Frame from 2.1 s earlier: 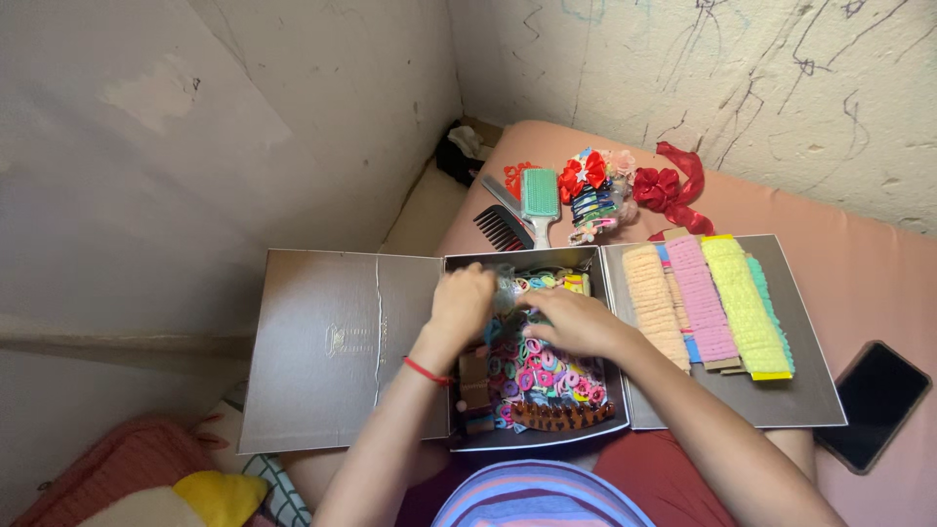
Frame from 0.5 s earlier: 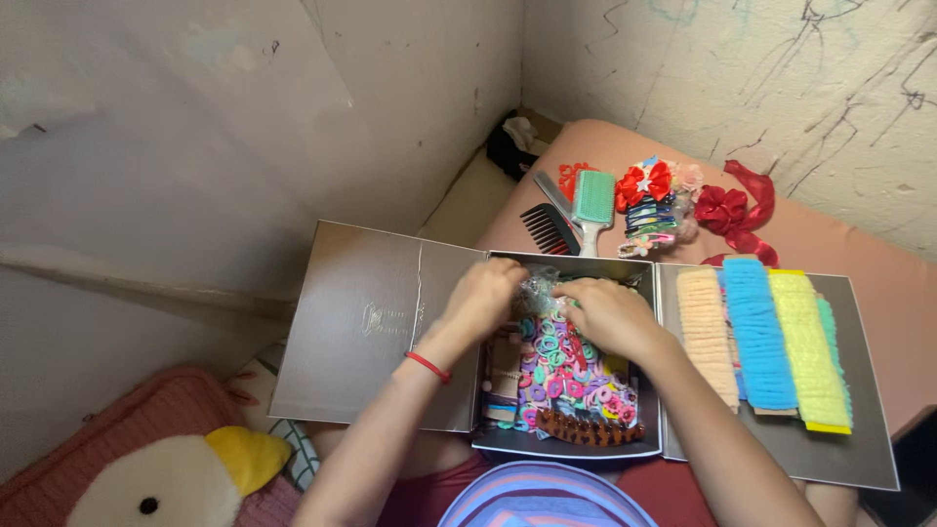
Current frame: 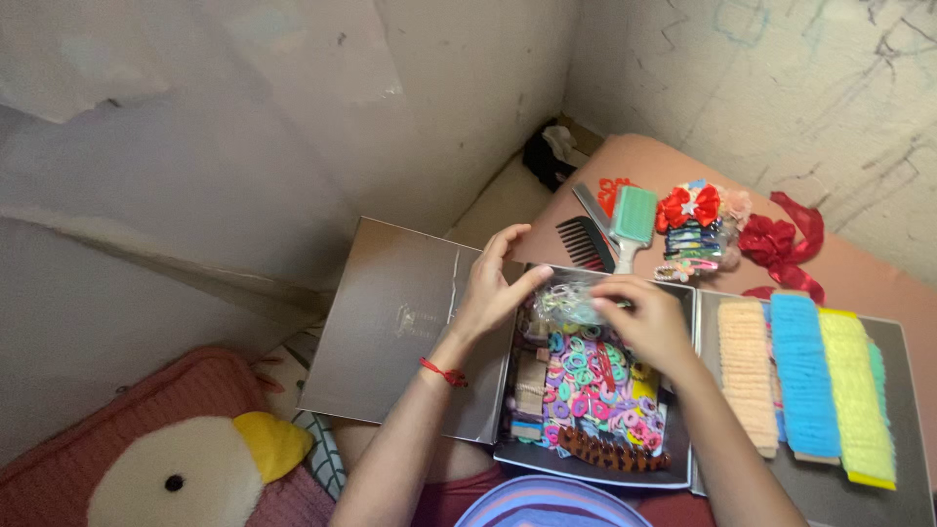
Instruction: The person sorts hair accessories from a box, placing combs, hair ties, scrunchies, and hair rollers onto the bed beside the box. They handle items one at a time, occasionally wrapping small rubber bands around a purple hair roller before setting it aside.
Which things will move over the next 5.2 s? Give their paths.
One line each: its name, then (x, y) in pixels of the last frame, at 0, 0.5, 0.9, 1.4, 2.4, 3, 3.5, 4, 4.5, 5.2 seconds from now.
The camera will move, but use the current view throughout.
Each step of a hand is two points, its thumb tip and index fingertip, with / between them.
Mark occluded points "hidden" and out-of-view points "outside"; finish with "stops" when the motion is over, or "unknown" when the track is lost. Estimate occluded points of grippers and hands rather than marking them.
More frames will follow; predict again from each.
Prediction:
clear bag of rubber bands: (567, 302) (536, 271) (476, 271) (476, 304) (465, 289) (478, 296) (483, 311) (491, 273) (477, 270) (452, 255)
left hand: (547, 273)/(526, 227) (531, 290)/(523, 253) (478, 298)/(445, 241) (441, 277)/(453, 274) (488, 318)/(426, 246) (429, 280)/(423, 246) (432, 271)/(447, 278) (506, 319)/(478, 252) (482, 303)/(450, 249) (455, 292)/(417, 247)
right hand: (597, 305)/(594, 294) (583, 290)/(580, 274) (527, 270)/(518, 239) (522, 291)/(484, 268) (528, 277)/(496, 256) (514, 269)/(510, 246) (523, 248)/(525, 253) (529, 259)/(541, 215) (525, 275)/(535, 227) (537, 297)/(535, 276)

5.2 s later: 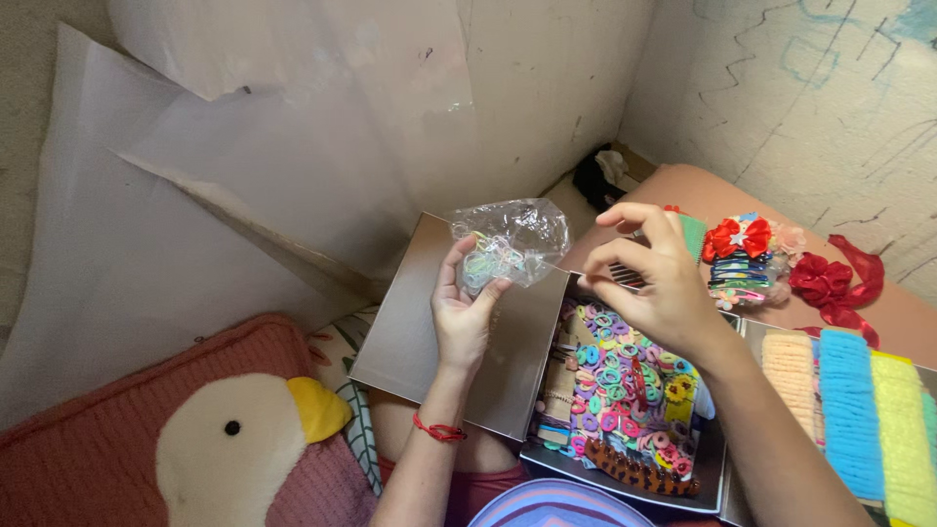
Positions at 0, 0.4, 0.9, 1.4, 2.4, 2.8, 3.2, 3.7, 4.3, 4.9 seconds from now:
clear bag of rubber bands: (509, 244) (512, 249) (508, 249) (540, 241) (679, 258) stops
cardboard with blue and purple hair ties: (558, 400) (558, 400) (558, 400) (558, 400) (558, 400) (558, 400) (558, 400) (556, 400) (584, 279) (627, 276)
left hand: (506, 281)/(475, 239) (513, 283)/(482, 240) (506, 286)/(475, 246) (537, 290)/(485, 224) (565, 297)/(565, 275) (544, 288)/(546, 266) (535, 285)/(535, 276) (541, 291)/(541, 270) (544, 267)/(570, 282) (601, 303)/(608, 284)
right hand: (586, 288)/(585, 268) (560, 292)/(568, 270) (581, 283)/(576, 271) (591, 245)/(581, 212) (602, 291)/(598, 266) (613, 282)/(592, 271) (593, 284)/(579, 267) (554, 345)/(551, 324) (621, 325)/(614, 314) (630, 263)/(624, 259)

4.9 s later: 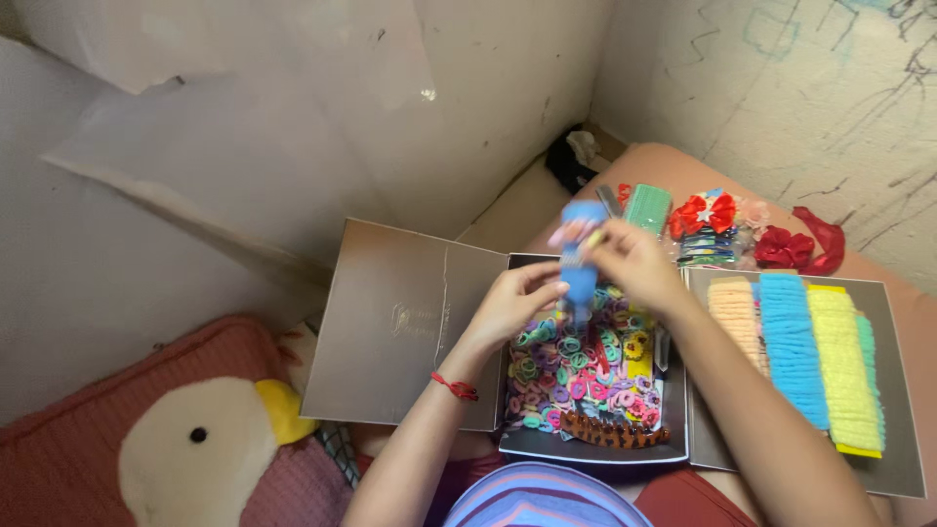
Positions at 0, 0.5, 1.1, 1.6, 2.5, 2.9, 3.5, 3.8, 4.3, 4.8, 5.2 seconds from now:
cardboard with blue and purple hair ties: (580, 261) (684, 234) (675, 225) stops
gray hair loop tool: hidden hidden hidden hidden hidden hidden (505, 268) (569, 179) (584, 188) (580, 228) (578, 225)
gray hair loop tool: hidden hidden hidden hidden hidden hidden (581, 266) (602, 188) (602, 166) (596, 231) (595, 226)
left hand: (562, 288)/(569, 270) (517, 278)/(519, 255) (511, 278)/(517, 255) (511, 280)/(518, 257) (544, 304)/(542, 295) (528, 318)/(536, 296) (498, 230)/(494, 224) (567, 163)/(567, 153) (583, 166)/(577, 143) (579, 237)/(582, 230) (574, 241)/(572, 237)
right hand: (588, 247)/(583, 243) (683, 201)/(714, 170) (551, 301)/(542, 291) (553, 368)/(547, 349) (598, 294)/(603, 273) (596, 286)/(590, 248) (611, 247)/(615, 239) (603, 174)/(603, 163) (599, 148)/(608, 149) (602, 198)/(606, 198) (610, 208)/(606, 184)

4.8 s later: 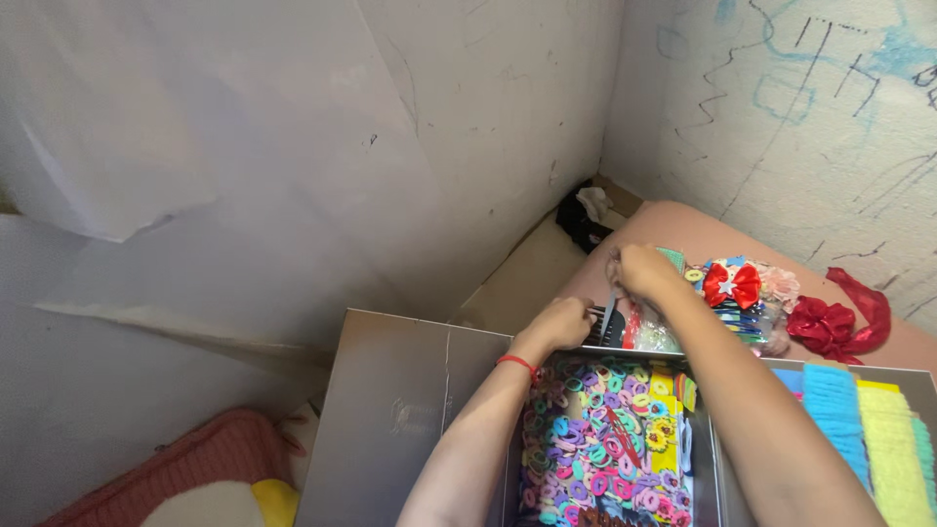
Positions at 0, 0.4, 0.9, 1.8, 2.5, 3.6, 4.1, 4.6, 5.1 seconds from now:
silver box with flaps: (609, 451) (609, 451) (609, 451) (604, 518) (606, 508) (608, 496) (606, 485) stops
gray hair loop tool: (609, 305) (608, 300) (614, 292) (602, 338) stops
yellow card of flower hair ties: (660, 430) (660, 430) (660, 430) (660, 430) (660, 430) (660, 430) (660, 430) (571, 412) (530, 403)
white card with yellow ends: hidden hidden hidden hidden hidden hidden hidden outside (569, 499)
brown tortoiseshell hair clip: (608, 521) (608, 521) (608, 521) outside (619, 517) (619, 517) (619, 517) hidden hidden
left hand: (591, 318)/(594, 308) (586, 320)/(584, 314) (591, 333)/(608, 316) (523, 389)/(531, 377) (518, 388)/(527, 370) (520, 388)/(529, 372) (529, 396)/(533, 376) (572, 463)/(562, 394) (547, 417)/(543, 391)
right hand: (613, 270)/(618, 268) (623, 282)/(617, 255) (625, 316)/(611, 306) outside/(549, 516) (593, 405)/(567, 389) (604, 416)/(581, 394) (645, 411)/(645, 407) (595, 442)/(580, 399) (615, 422)/(606, 406)

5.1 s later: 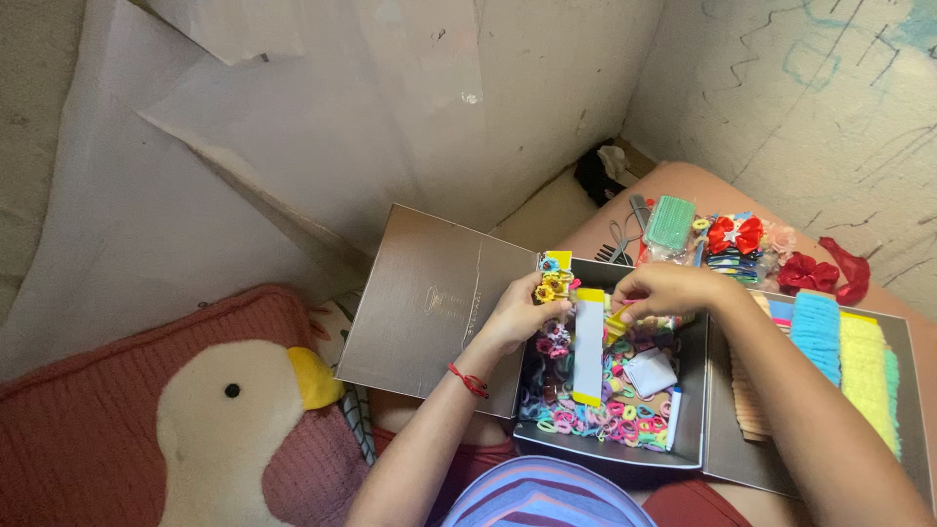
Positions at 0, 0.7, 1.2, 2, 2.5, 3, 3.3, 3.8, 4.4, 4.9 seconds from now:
yellow card of flower hair ties: (553, 297) (570, 294) (594, 270) (701, 212) (694, 232) stops
white card with yellow ends: (589, 347) (589, 347) (589, 347) (589, 347) (589, 347) (579, 345) (585, 348) (603, 300) (524, 260) (556, 305)
yellow card strip: (615, 325) (620, 306) (620, 306) (620, 306) (620, 306) (620, 306) (620, 306) hidden hidden (613, 365)
left hand: (568, 306)/(567, 287) (584, 307)/(586, 281) (580, 312)/(584, 294) (578, 282)/(580, 262) (582, 295)/(585, 270) (566, 280)/(576, 261) (559, 282)/(567, 263) (560, 274)/(565, 262) (518, 239)/(528, 233) (551, 285)/(545, 244)
right hand: (626, 322)/(619, 311) (584, 268)/(578, 263) (617, 228)/(609, 229) (704, 217)/(704, 203) (651, 253)/(658, 232) (576, 348)/(580, 327) (586, 334)/(593, 312) (597, 302)/(598, 291) (576, 325)/(572, 317) (586, 324)/(590, 316)

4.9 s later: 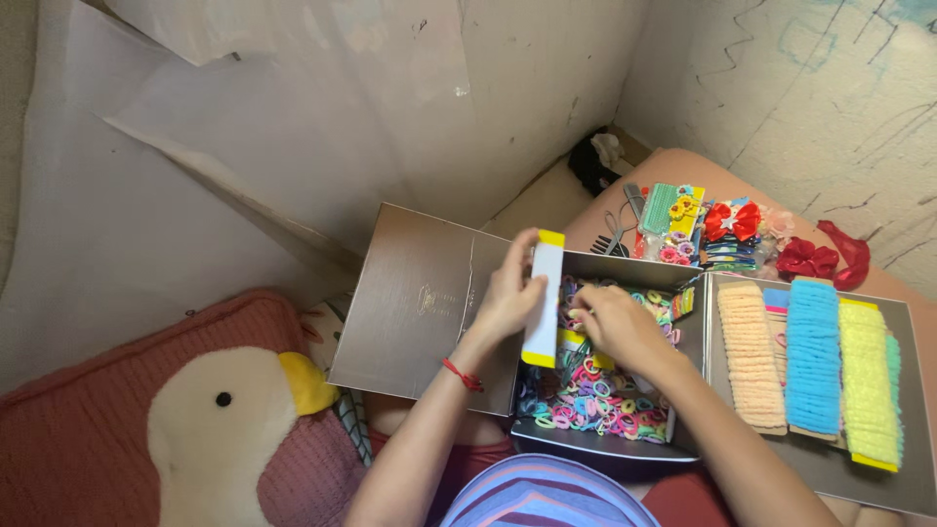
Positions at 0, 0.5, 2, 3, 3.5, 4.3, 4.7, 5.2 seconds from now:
silver box with flaps: (611, 359) (611, 359) (615, 356) (633, 347) stops
white card with yellow ends: (543, 299) (514, 278) (558, 254) (601, 297) (597, 318) (587, 344) (587, 323) (587, 323)
yellow card strip: (603, 356) (604, 331) (644, 344) stops
card of yellow hair ties: (868, 384) (868, 384) (868, 384) (868, 384) (891, 331) (880, 378) (889, 386) (833, 361)
left hand: (540, 278)/(532, 237) (520, 261)/(517, 238) (563, 250)/(570, 227) (605, 283)/(614, 258) (586, 310)/(605, 283) (589, 318)/(606, 276) (788, 416)/(856, 368) (813, 400)/(828, 306)
right hand: (577, 316)/(581, 308) (595, 295)/(595, 287) (653, 283)/(652, 271) (743, 297)/(753, 275) (792, 344)/(858, 302) (894, 335)/(910, 318) (863, 366)/(928, 323) (872, 333)/(885, 307)

